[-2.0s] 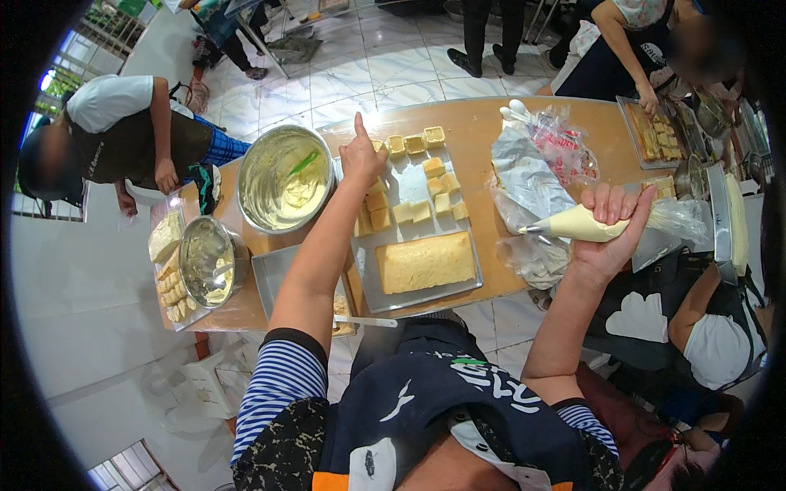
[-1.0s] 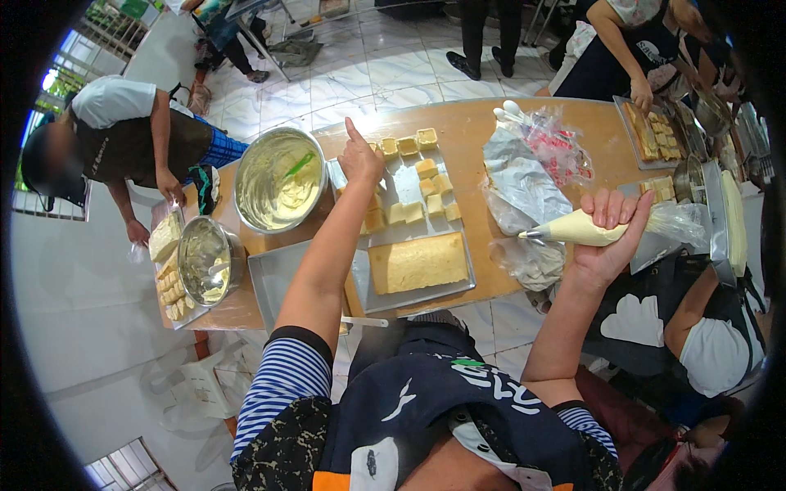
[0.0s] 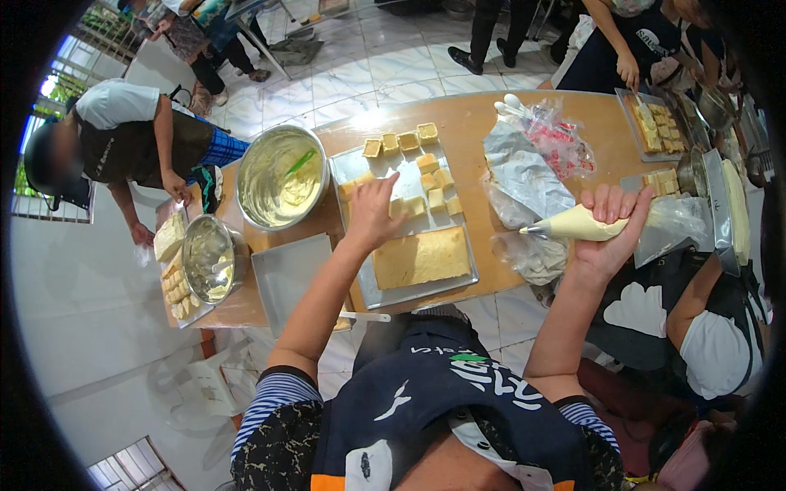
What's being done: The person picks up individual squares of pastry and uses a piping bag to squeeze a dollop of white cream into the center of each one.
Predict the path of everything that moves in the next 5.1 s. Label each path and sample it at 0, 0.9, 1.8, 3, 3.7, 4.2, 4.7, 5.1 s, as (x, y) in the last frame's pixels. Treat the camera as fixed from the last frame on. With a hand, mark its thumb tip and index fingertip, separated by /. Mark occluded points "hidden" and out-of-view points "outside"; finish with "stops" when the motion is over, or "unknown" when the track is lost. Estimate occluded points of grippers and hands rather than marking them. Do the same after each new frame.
piping bag of cream: (592, 222) (580, 239) (517, 222) (437, 262) (445, 264) (438, 274) (430, 286) (424, 289)
small yellow pastry square: (398, 209) hidden (385, 243) (359, 267) (358, 278) (358, 281) (361, 285) (361, 288)
left hand: (399, 214)/(395, 171) (396, 207)/(406, 189) (382, 268)/(386, 217) (366, 290)/(359, 243) (360, 299)/(359, 248) (362, 302)/(359, 252) (366, 306)/(361, 258) (367, 309)/(359, 263)
right hand: (651, 190)/(627, 219) (650, 201)/(619, 237) (629, 150)/(574, 207) (582, 162)/(493, 255) (589, 170)/(506, 260) (593, 180)/(498, 276) (587, 196)/(488, 289) (578, 202)/(486, 291)

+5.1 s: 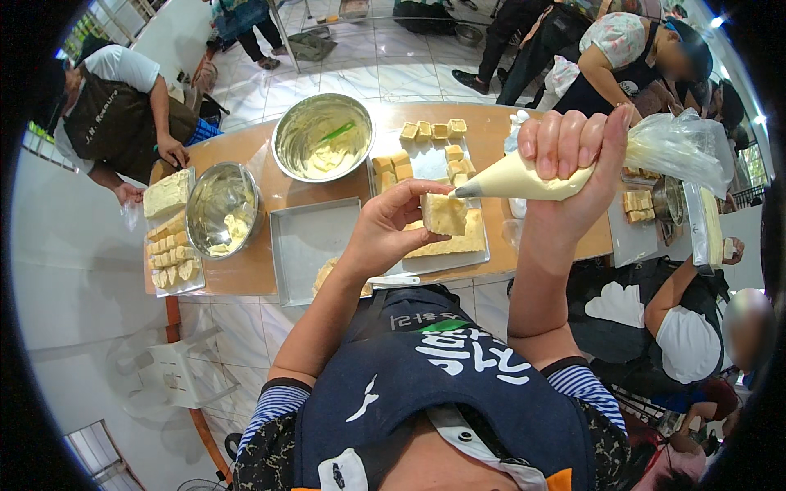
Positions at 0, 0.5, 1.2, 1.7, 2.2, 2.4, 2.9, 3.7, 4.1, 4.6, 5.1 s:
piping bag of cream: (548, 176) (541, 178) (527, 183) (527, 188) (528, 193) (525, 193) (527, 201) (531, 206) (536, 205) (543, 205) (551, 204)
small yellow pastry square: (445, 215) (445, 218) (441, 220) (437, 217) (437, 215) (438, 215) (437, 212) (434, 206) (431, 203) stops
left hand: (445, 237)/(447, 191) (442, 240)/(446, 193) (433, 238)/(442, 196) (436, 240)/(440, 193) (438, 239)/(441, 194) (438, 239)/(441, 194) (439, 237)/(439, 189) (436, 235)/(433, 186) (435, 233)/(430, 182) stops
right hand: (631, 117)/(592, 167) (630, 116)/(586, 170) (615, 114)/(571, 174) (618, 121)/(571, 181) (621, 126)/(571, 189) (618, 124)/(568, 187) (623, 132)/(573, 195) (627, 141)/(575, 200) (630, 141)/(579, 199) (637, 142)/(587, 200) (641, 143)/(597, 198)

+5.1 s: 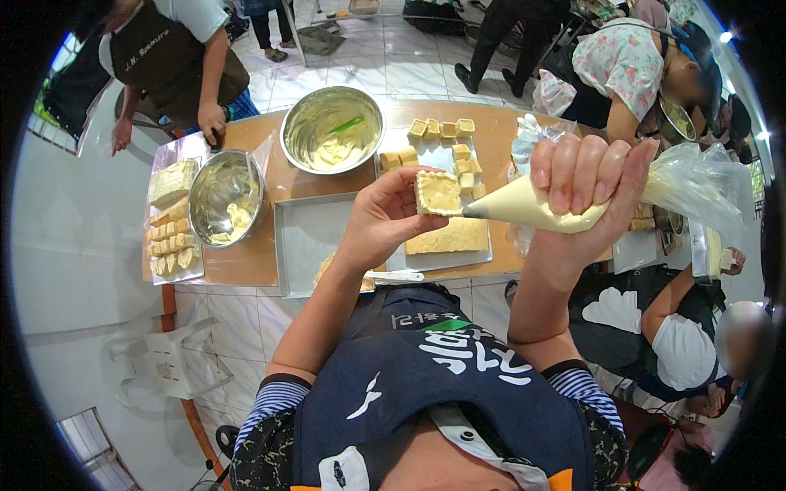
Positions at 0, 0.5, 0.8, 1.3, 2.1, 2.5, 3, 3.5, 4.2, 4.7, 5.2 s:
piping bag of cream: (564, 203) (566, 199) (565, 200) (566, 199) (567, 197) (573, 191) (581, 189) (552, 200) (553, 200) (561, 195) (568, 181)
small yellow pastry square: (438, 194) (438, 199) (439, 203) (437, 203) (437, 210) (442, 213) (443, 215) (449, 223) (451, 229) (448, 225) (443, 219)
left hand: (440, 223)/(439, 172) (441, 228)/(439, 176) (440, 230)/(439, 179) (438, 231)/(437, 179) (434, 235)/(437, 182) (440, 239)/(443, 183) (442, 242)/(444, 186) (447, 247)/(450, 194) (439, 250)/(451, 203) (437, 246)/(448, 200) (442, 243)/(446, 193)

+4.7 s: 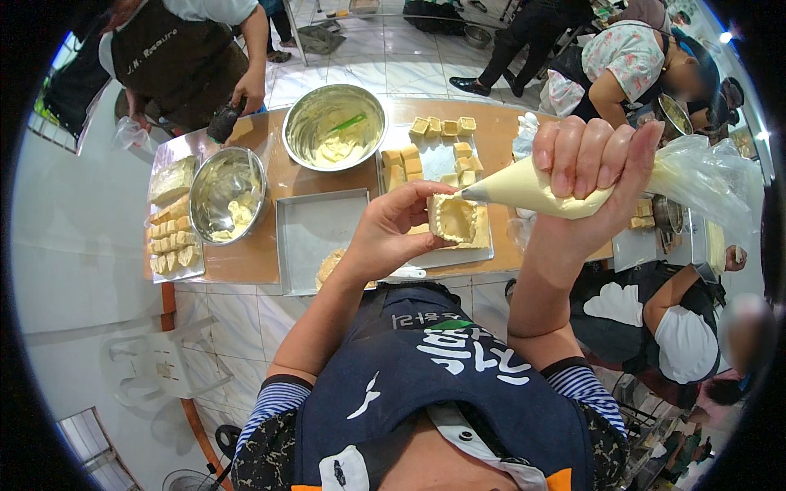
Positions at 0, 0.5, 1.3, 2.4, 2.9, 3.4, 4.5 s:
piping bag of cream: (565, 185) (571, 173) (581, 198) (593, 202) stops
small yellow pastry square: (453, 218) (448, 212) (437, 152) (429, 149) (432, 149) (431, 151) (441, 148)
left hand: (442, 239)/(453, 193) (447, 236)/(451, 186) (438, 164)/(429, 147) (429, 159)/(418, 146) (427, 158)/(418, 144) (426, 163)/(414, 145) (441, 196)/(447, 172)
right hand: (657, 135)/(611, 188) (656, 130)/(616, 170) (622, 174)/(607, 195) (628, 182)/(616, 200) stops

